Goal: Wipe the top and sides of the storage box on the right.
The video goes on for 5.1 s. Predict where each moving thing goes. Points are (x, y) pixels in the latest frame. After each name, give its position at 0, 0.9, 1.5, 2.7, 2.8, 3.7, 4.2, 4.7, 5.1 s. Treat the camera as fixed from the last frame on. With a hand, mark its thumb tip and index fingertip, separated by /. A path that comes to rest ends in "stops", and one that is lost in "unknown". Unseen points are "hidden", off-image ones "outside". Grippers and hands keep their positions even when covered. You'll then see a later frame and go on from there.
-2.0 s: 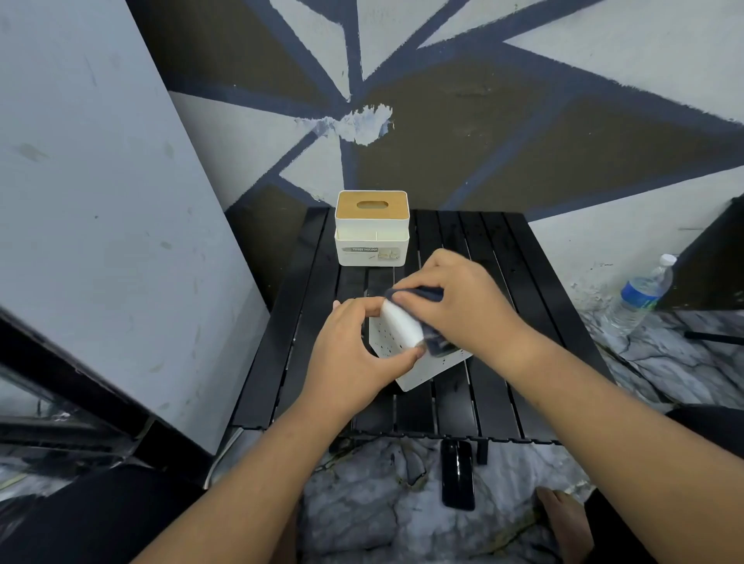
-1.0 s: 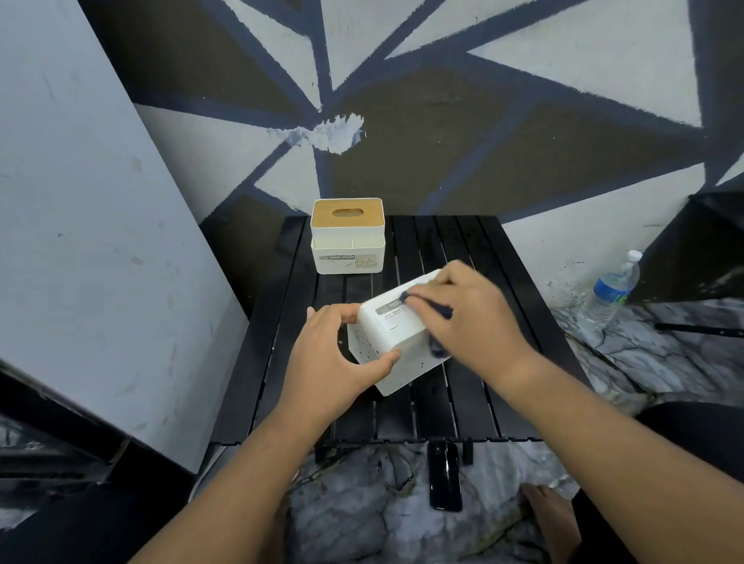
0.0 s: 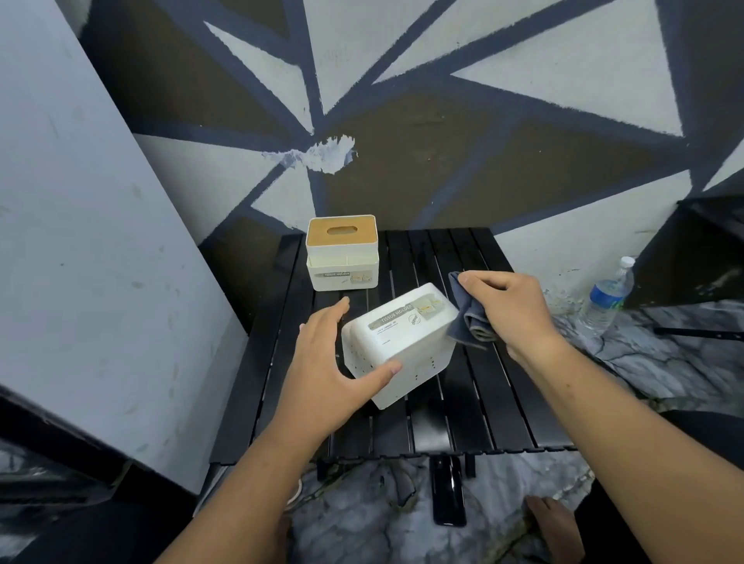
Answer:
white plastic storage box: (400, 343) (423, 333) (415, 348) (405, 349) (405, 349) (416, 343) (411, 342) (410, 340) (417, 334)
dark blue cloth: (468, 312) (486, 317) (449, 321) (433, 342) (430, 347) (443, 323) (425, 327) (425, 332) (447, 302)
left hand: (396, 362)/(344, 297) (460, 309)/(434, 278) (404, 385)/(370, 341) (409, 380)/(369, 343) (409, 380)/(368, 343) (413, 377)/(372, 341) (414, 372)/(371, 339) (419, 370)/(373, 339) (421, 372)/(373, 337)
right hand: (464, 275)/(458, 271) (475, 279)/(469, 282) (426, 300)/(423, 296) (402, 330)/(391, 325) (401, 339)/(388, 332) (421, 309)/(411, 305) (397, 319)/(387, 319) (399, 323)/(387, 320) (426, 278)/(418, 277)

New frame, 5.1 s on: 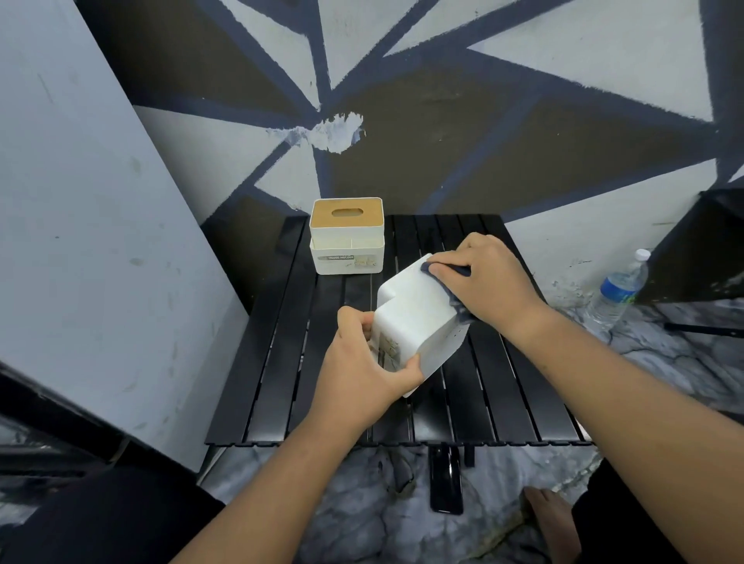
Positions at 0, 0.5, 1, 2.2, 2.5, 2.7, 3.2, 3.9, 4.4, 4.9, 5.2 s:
white plastic storage box: (421, 321) (425, 321) (424, 321) (425, 321) (424, 319) (424, 320) (422, 322) (432, 327) (427, 335) stops
dark blue cloth: (453, 288) (463, 281) (471, 286) (446, 279) (457, 271) (457, 279) (460, 290) (478, 352) (445, 359) (442, 350) (442, 344)
left hand: (424, 360)/(376, 323) (418, 363)/(375, 324) (420, 364)/(375, 324) (424, 358)/(377, 321) (423, 358)/(378, 321) (425, 360)/(377, 321) (422, 360)/(376, 322) (426, 285)/(426, 271) (449, 286)/(458, 274) stops
right hand: (433, 263)/(425, 262) (452, 249)/(443, 259) (449, 251)/(442, 259) (422, 255)/(413, 254) (433, 256)/(426, 256) (439, 265)/(430, 266) (442, 281)/(431, 280) (496, 320)/(491, 319) (453, 342)/(456, 329) (455, 332)/(457, 321) (457, 321)/(455, 316)

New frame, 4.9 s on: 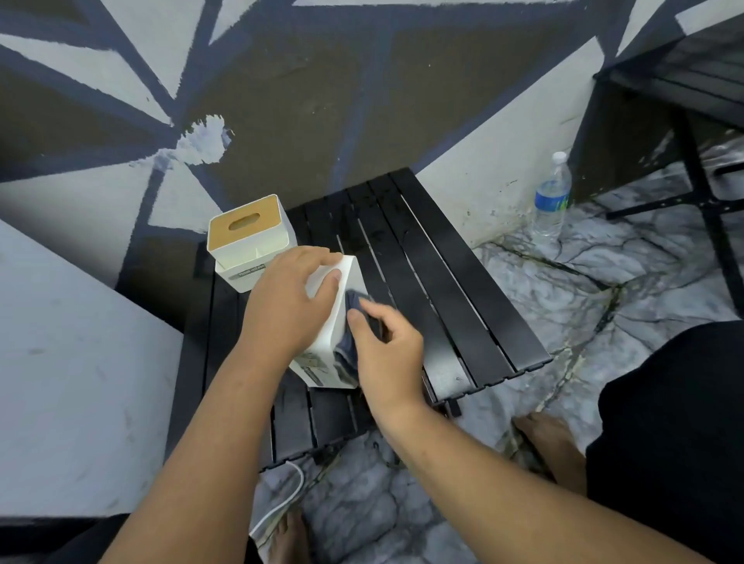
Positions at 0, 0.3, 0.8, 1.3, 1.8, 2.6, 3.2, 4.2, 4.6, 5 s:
white plastic storage box: (328, 324) (328, 323) (327, 322) (327, 323) (325, 321) (328, 322) (323, 322) (319, 325) (328, 302) (328, 314)
dark blue cloth: (350, 337) (364, 325) (367, 318) (355, 301) (356, 320) (351, 376) (350, 318) (405, 304) (404, 259) (373, 270)
left hand: (332, 270)/(338, 256) (331, 270)/(339, 256) (331, 269)/(337, 254) (331, 270)/(336, 255) (330, 267)/(334, 252) (327, 265)/(330, 252) (328, 266)/(329, 253) (352, 275)/(305, 244) (341, 276)/(294, 228) (323, 347)/(270, 281)
right hand: (357, 315)/(357, 303) (370, 298)/(369, 293) (374, 290)/(371, 292) (367, 279)/(362, 269) (363, 298)/(358, 289) (360, 344)/(352, 340) (355, 287)/(352, 277) (390, 272)/(388, 265) (389, 225)/(384, 218) (357, 250)/(350, 243)

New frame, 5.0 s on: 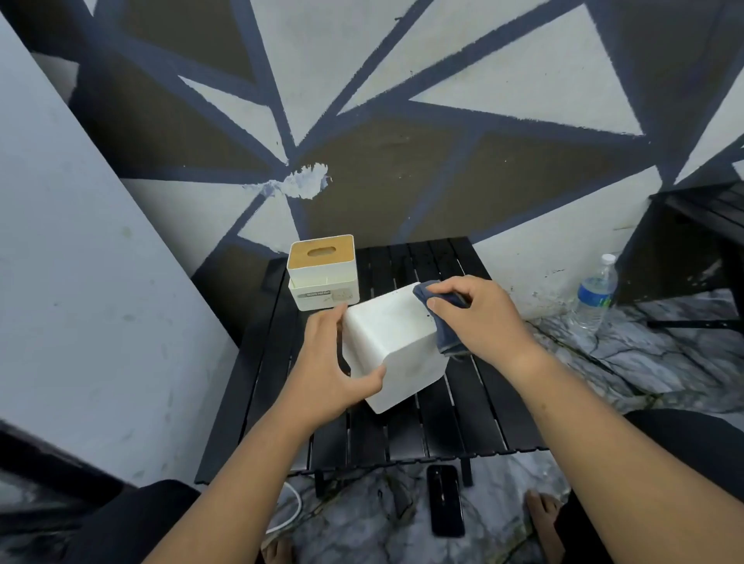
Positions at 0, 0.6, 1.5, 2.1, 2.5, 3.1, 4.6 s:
white plastic storage box: (396, 345) (387, 352) (388, 350) (389, 351) (387, 353) (390, 351) (376, 358)
dark blue cloth: (443, 317) (378, 302) (417, 298) (359, 316) (374, 310) (402, 324) (385, 316)
left hand: (387, 372)/(354, 307) (383, 383)/(343, 330) (385, 384)/(344, 332) (390, 386)/(343, 335) (389, 385)/(343, 336) (388, 387)/(343, 336) (392, 365)/(357, 306)
right hand: (431, 298)/(429, 291) (368, 300)/(352, 295) (412, 289)/(398, 289) (363, 323)/(348, 321) (373, 320)/(359, 316) (403, 337)/(389, 329) (389, 324)/(370, 329)

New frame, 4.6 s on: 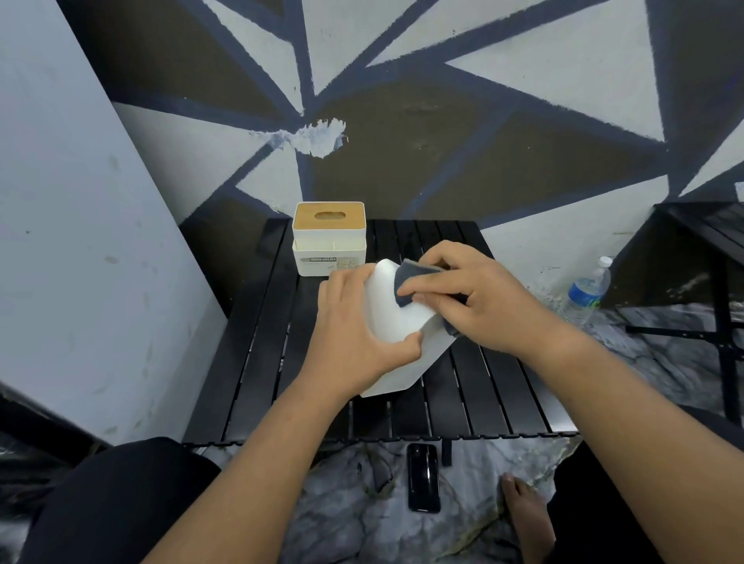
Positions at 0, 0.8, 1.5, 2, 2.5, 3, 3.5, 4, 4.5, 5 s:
white plastic storage box: (402, 329) (407, 325) (405, 326) (396, 327) (402, 326) (414, 325) (425, 323) (421, 326) (426, 323) (426, 322)
dark blue cloth: (418, 285) (443, 296) (435, 292) (431, 296) (445, 301) (478, 298) (464, 273) (448, 280) (444, 281) (451, 278)
left hand: (419, 337)/(386, 272) (423, 335)/(388, 269) (412, 350)/(371, 284) (403, 343)/(361, 281) (417, 333)/(380, 269) (420, 343)/(384, 276) (417, 365)/(377, 302) (423, 366)/(373, 296) (436, 339)/(393, 282) (434, 339)/(392, 283)
right hand: (421, 295)/(401, 297) (435, 307)/(418, 319) (420, 280)/(408, 274) (421, 291)/(406, 287) (434, 306)/(416, 318) (463, 264)/(451, 256) (459, 262)/(451, 265) (432, 272)/(424, 268) (440, 281)/(430, 269) (451, 274)/(432, 258)

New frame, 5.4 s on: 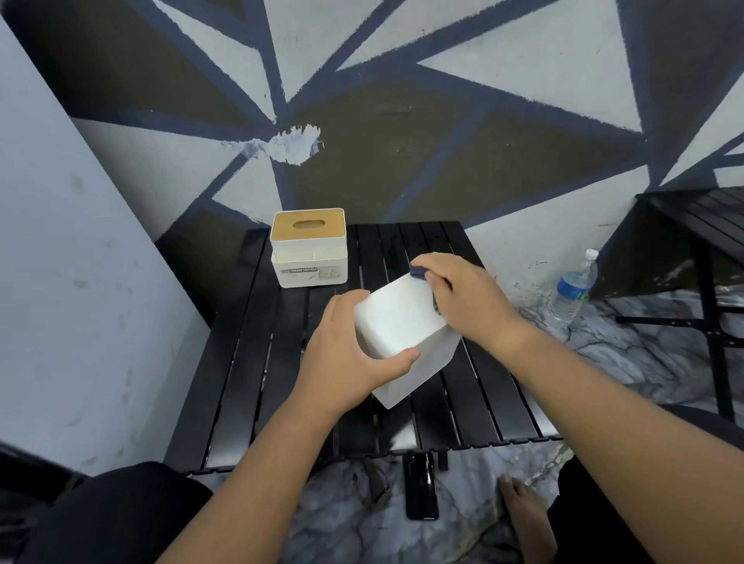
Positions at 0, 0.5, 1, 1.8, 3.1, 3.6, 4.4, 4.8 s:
white plastic storage box: (407, 335) (405, 336) (407, 338) (430, 325) (415, 345) stops
dark blue cloth: (425, 279) (387, 309) (415, 289) (450, 277) (375, 323) (376, 327) (427, 305) (456, 305)
left hand: (415, 354)/(371, 295) (416, 356)/(373, 297) (417, 355)/(373, 297) (446, 336)/(401, 281) (422, 384)/(369, 329) stops
right hand: (436, 272)/(413, 268) (408, 305)/(381, 304) (430, 286)/(404, 279) (462, 269)/(439, 257) (398, 320)/(363, 309) (398, 322)/(362, 313) (445, 307)/(417, 290) (475, 302)/(449, 287)

